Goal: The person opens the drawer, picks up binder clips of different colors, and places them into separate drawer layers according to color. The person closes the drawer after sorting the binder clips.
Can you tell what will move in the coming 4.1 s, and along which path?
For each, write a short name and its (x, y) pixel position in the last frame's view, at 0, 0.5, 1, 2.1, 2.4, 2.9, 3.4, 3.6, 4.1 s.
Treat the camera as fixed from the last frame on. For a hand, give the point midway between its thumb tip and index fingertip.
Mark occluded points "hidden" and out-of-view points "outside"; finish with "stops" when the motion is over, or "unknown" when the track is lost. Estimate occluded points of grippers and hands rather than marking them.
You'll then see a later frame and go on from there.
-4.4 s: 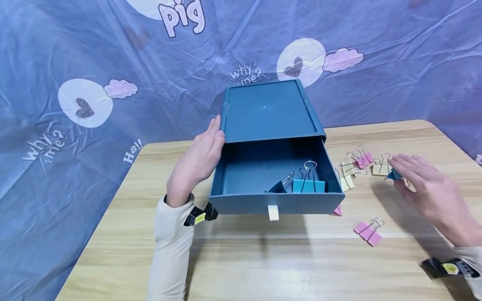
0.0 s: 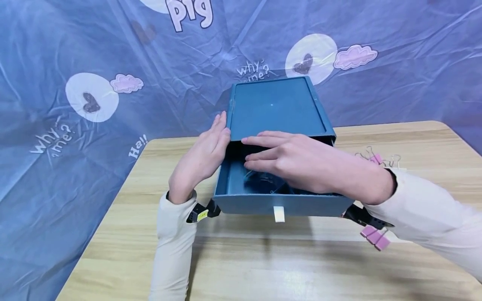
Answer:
blue top drawer with white pull tab: (280, 182) (280, 182) (280, 182) (285, 180) (286, 180) (286, 177) (285, 167) (284, 165) (282, 159)

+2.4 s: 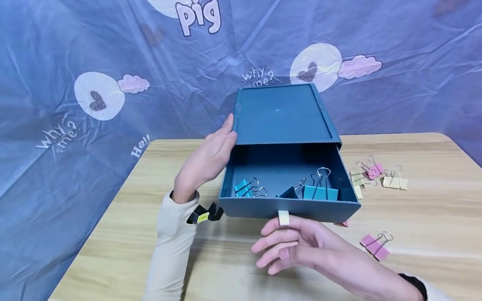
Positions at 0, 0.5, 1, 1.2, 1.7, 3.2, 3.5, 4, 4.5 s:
blue top drawer with white pull tab: (286, 186) (287, 183) (285, 172) (285, 171) (283, 164) (283, 156) stops
blue middle drawer with white pull tab: hidden hidden hidden hidden (276, 182) (276, 182) (281, 173) (280, 179) (281, 188)
right hand: (276, 246) (274, 240) (273, 221) (271, 217) (268, 199) (270, 191) (276, 183) (278, 194) (277, 216)

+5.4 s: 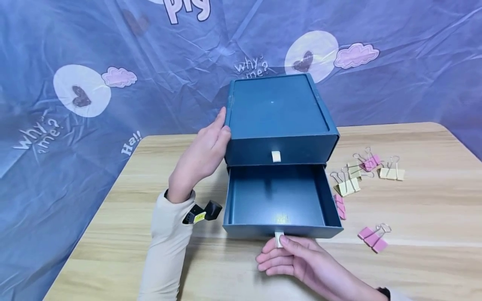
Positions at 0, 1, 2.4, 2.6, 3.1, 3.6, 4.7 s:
right hand: (279, 248) (278, 261) (275, 250) (276, 250) (276, 253) (314, 263) (369, 238)

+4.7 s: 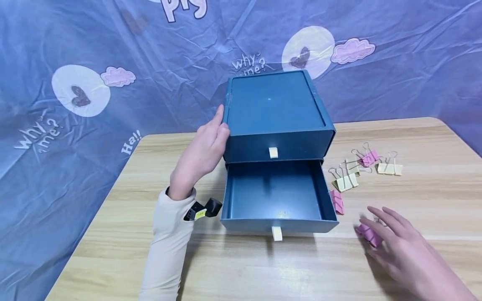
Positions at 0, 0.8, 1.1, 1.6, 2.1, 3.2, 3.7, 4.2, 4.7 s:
pink binder clip: (370, 234) (376, 227) (373, 226) (372, 225) (371, 221) (367, 212) (359, 200) (337, 193) (326, 184)
right hand: (367, 232) (378, 230) (371, 226) (380, 230) (373, 222) (373, 214) (365, 200) (346, 190) (333, 181)

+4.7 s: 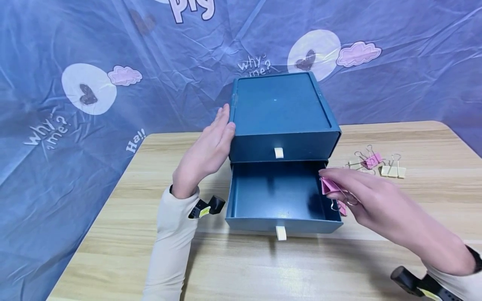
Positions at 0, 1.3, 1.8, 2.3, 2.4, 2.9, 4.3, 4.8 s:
pink binder clip: (331, 186) (298, 187) (297, 186) (303, 184) stops
pink binder clip: (342, 207) (342, 207) (342, 207) (342, 207) (342, 207) (342, 207) (343, 202) (358, 190)
right hand: (337, 183) (304, 193) (304, 188) (309, 184) (320, 182) (347, 196) (341, 201) (360, 190)

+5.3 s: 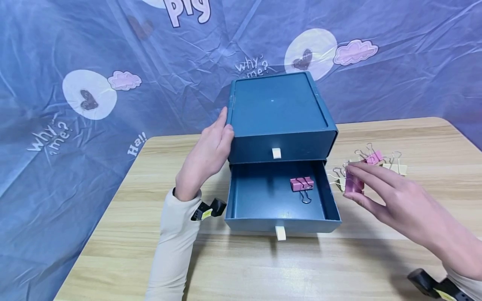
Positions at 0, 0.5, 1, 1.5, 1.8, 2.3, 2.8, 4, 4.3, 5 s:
pink binder clip: (353, 181) (359, 182) (353, 187) (299, 187) (275, 187) (278, 188) stops
right hand: (357, 185) (358, 184) (349, 189) (291, 189) (270, 188) (271, 193) (275, 190) (354, 159) (362, 155) (382, 149)

